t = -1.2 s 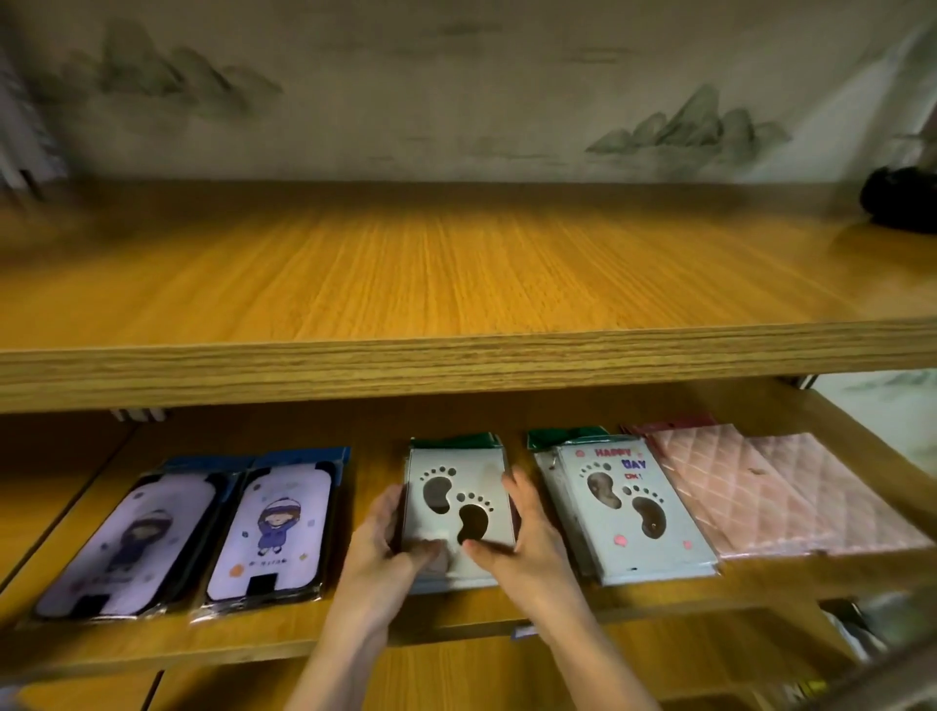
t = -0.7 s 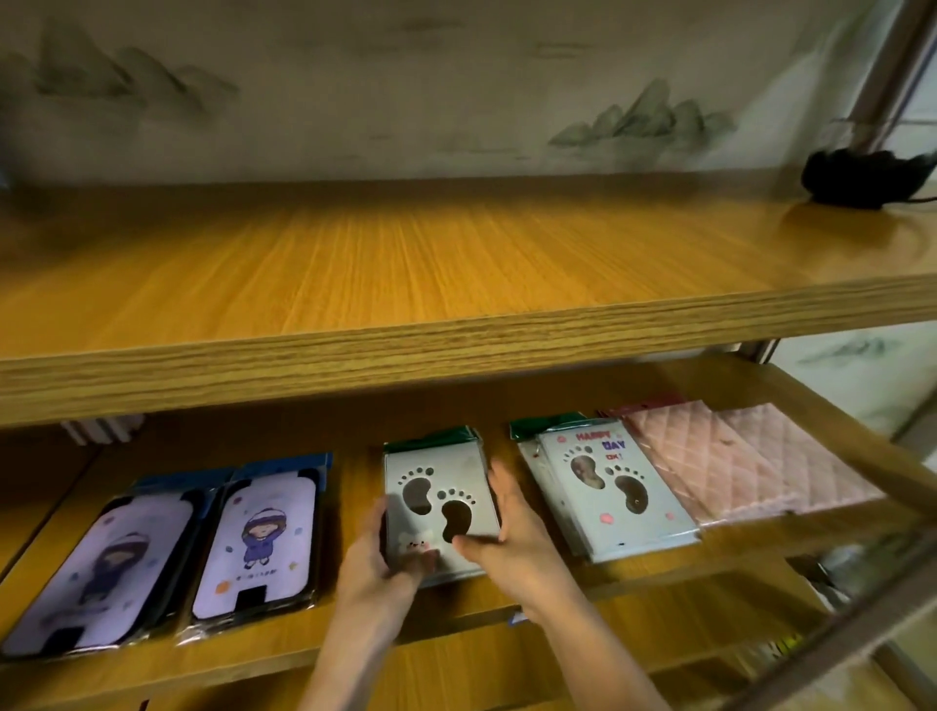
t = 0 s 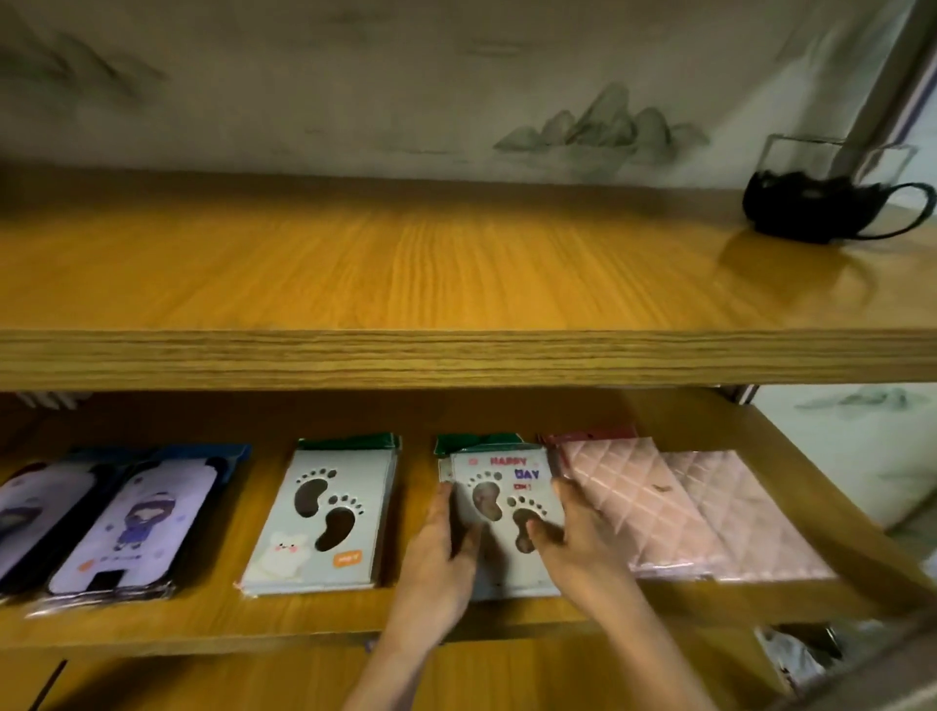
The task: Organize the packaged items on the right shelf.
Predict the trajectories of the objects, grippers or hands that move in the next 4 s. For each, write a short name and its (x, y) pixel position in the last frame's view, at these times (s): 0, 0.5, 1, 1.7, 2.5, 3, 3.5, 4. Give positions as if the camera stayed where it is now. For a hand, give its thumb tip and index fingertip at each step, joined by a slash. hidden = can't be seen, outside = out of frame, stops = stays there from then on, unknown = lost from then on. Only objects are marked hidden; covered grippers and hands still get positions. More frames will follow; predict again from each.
pale blue HAPPY DAY footprint packs: (504, 516) (488, 509) (457, 505) stops
pink quilted packs with red header: (638, 501) (638, 501) (638, 501) (625, 497) (641, 504) (622, 502) (596, 494) (606, 498)
left hand: (485, 512)/(451, 460) (477, 522)/(452, 464) (436, 516)/(424, 457) (641, 512)/(593, 466) (632, 524)/(585, 463) (597, 538)/(576, 479) (577, 542)/(550, 462) (778, 514)/(709, 468)
right hand: (522, 509)/(545, 463) (508, 519)/(523, 458) (481, 526)/(481, 455) (687, 519)/(686, 471) (699, 519)/(688, 454) (637, 523)/(676, 447) (624, 517)/(628, 455) (759, 520)/(777, 472)

